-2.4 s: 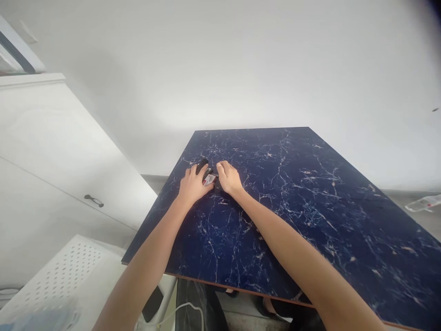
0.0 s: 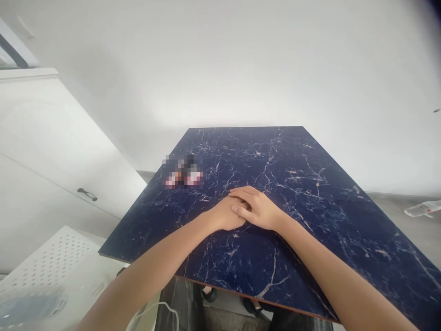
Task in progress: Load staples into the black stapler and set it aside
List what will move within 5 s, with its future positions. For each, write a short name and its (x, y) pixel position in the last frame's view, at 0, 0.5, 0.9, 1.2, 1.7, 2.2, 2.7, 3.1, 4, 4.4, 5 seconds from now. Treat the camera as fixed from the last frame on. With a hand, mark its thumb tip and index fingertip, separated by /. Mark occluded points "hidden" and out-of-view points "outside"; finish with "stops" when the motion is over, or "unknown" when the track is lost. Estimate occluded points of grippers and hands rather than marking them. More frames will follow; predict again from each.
black stapler with orange button: (185, 169) (185, 169) (185, 169) (185, 169) (185, 169) (185, 169) (185, 166) (203, 177) (234, 194) (230, 190) (228, 190)
red and white staple box: (195, 177) (195, 177) (195, 177) (195, 177) (195, 177) (195, 177) (192, 179) (209, 191) (230, 212) stops
strip of metal staples: (254, 216) (254, 216) (254, 216) (254, 216) (254, 216) (254, 216) (254, 216) (254, 216) (254, 216) (254, 216) (248, 208)
left hand: (247, 212)/(257, 212) (249, 213)/(259, 210) (249, 213)/(260, 210) (249, 212)/(260, 207) (250, 212)/(260, 206) (245, 201)/(251, 197) (191, 171)/(180, 159) (206, 182)/(207, 174) (218, 196)/(220, 195) (218, 199)/(220, 190) (221, 196)/(221, 187)
right hand: (234, 207)/(228, 196) (233, 207)/(228, 196) (233, 206)/(228, 197) (233, 205)/(228, 196) (233, 204)/(228, 194) (238, 196)/(233, 189) (259, 179)/(254, 179) (256, 182)/(252, 181) (252, 199)/(248, 194) (264, 196)/(262, 192) (254, 213)/(253, 210)

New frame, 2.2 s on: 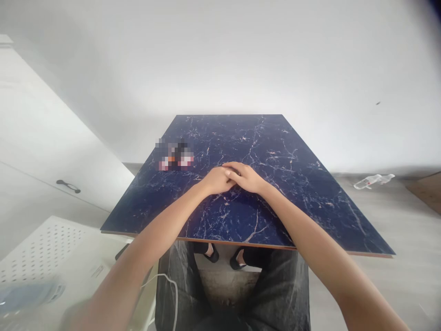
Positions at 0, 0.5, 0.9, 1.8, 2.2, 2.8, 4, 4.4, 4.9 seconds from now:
black stapler with orange button: (177, 154) (178, 150) (196, 159) (224, 172) (221, 169) (219, 169) (223, 170) stops
red and white staple box: (186, 161) (186, 161) (202, 171) (221, 185) stops
strip of metal staples: hidden hidden hidden (241, 188) (241, 188) (236, 182) (251, 160) (247, 165) (240, 170)
left hand: (234, 176)/(238, 173) (184, 154)/(172, 144) (199, 163)/(199, 156) (210, 175)/(212, 175) (211, 177)/(212, 170) (213, 174)/(213, 168) (215, 176)/(214, 169) stops
right hand: (228, 171)/(223, 167) (244, 158)/(241, 159) (243, 161)/(239, 161) (240, 175)/(236, 172) (249, 172)/(247, 169) (241, 184)/(240, 183) (250, 160)/(248, 157) (245, 165)/(249, 163) (240, 170)/(249, 171)

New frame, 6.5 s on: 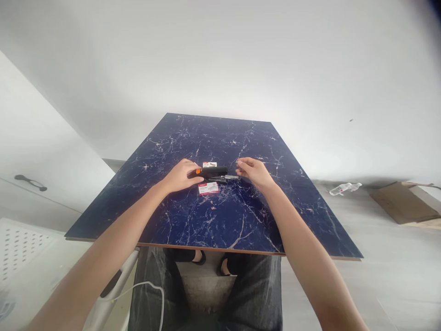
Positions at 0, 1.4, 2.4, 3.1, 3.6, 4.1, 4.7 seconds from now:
strip of metal staples: (237, 166) (231, 176) stops
right hand: (236, 162)/(237, 163) (230, 180)/(228, 177) (230, 180)/(229, 177) (232, 179)/(232, 176) (230, 180)/(230, 178) stops

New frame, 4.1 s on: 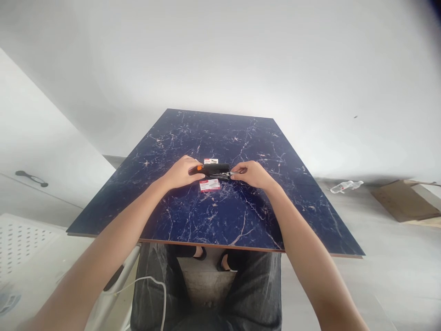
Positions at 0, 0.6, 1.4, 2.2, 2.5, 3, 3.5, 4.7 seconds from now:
black stapler with orange button: (213, 170) (212, 171) (213, 170) (212, 170) (213, 170) (225, 167) (230, 175) (226, 174)
left hand: (204, 176)/(203, 171) (203, 175)/(201, 172) (204, 175)/(201, 172) (207, 178)/(202, 173) (208, 179)/(204, 171) (222, 178)/(219, 163) (214, 186)/(216, 174) (216, 191)/(221, 168)
right hand: (233, 177)/(232, 174) (234, 180)/(232, 172) (231, 172)/(245, 182) (255, 151)/(251, 145) (238, 153)/(233, 147) (247, 148)/(248, 139) (237, 156)/(234, 157) (230, 160)/(223, 165)

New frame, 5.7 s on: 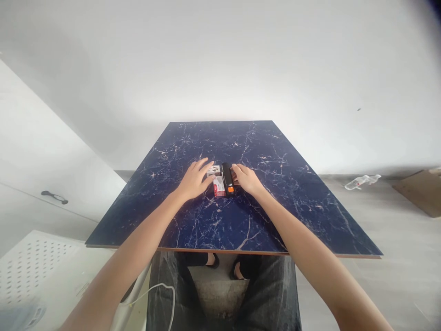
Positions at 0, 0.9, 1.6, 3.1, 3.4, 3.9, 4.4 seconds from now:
black stapler with orange button: (228, 179) (228, 179) (228, 179) (308, 164) (306, 167) stops
white staple box with picture: (214, 170) (216, 171) (216, 172) (294, 161) (287, 162) stops
red and white staple box: (219, 187) (219, 187) (219, 187) (298, 172) (294, 174) stops
left hand: (214, 176)/(215, 164) (214, 179)/(216, 174) (219, 199)/(217, 174) (300, 181)/(294, 152) (287, 180)/(282, 155) (220, 166)/(208, 172) (212, 158)/(204, 170)
right hand: (232, 165)/(229, 173) (232, 166)/(230, 176) (229, 171)/(230, 178) (305, 163)/(309, 168) (314, 152)/(319, 148) (223, 167)/(221, 173) (231, 164)/(235, 168)

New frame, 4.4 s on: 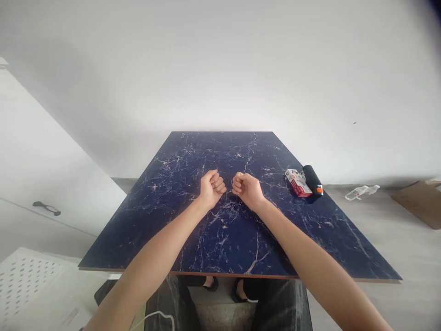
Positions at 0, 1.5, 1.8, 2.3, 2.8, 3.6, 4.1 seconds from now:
black stapler with orange button: (313, 181) (313, 181) (313, 181) (313, 181) (313, 181) (295, 174) (185, 171)
white staple box with picture: (293, 175) (293, 175) (293, 175) (293, 175) (293, 175) (279, 174) (179, 169)
red and white staple box: (301, 188) (301, 188) (301, 188) (301, 188) (301, 188) (284, 185) hidden
left hand: (217, 172)/(209, 184) (226, 182)/(217, 189) (227, 180)/(222, 194) (232, 184)/(232, 192) (235, 182)/(233, 186) (172, 168)/(171, 158) (175, 170)/(177, 163)
right hand: (237, 178)/(242, 182) (236, 174)/(245, 190) (234, 174)/(244, 191) (234, 183)/(243, 189) (240, 180)/(247, 186) (292, 176)/(299, 176) (181, 171)/(192, 167)

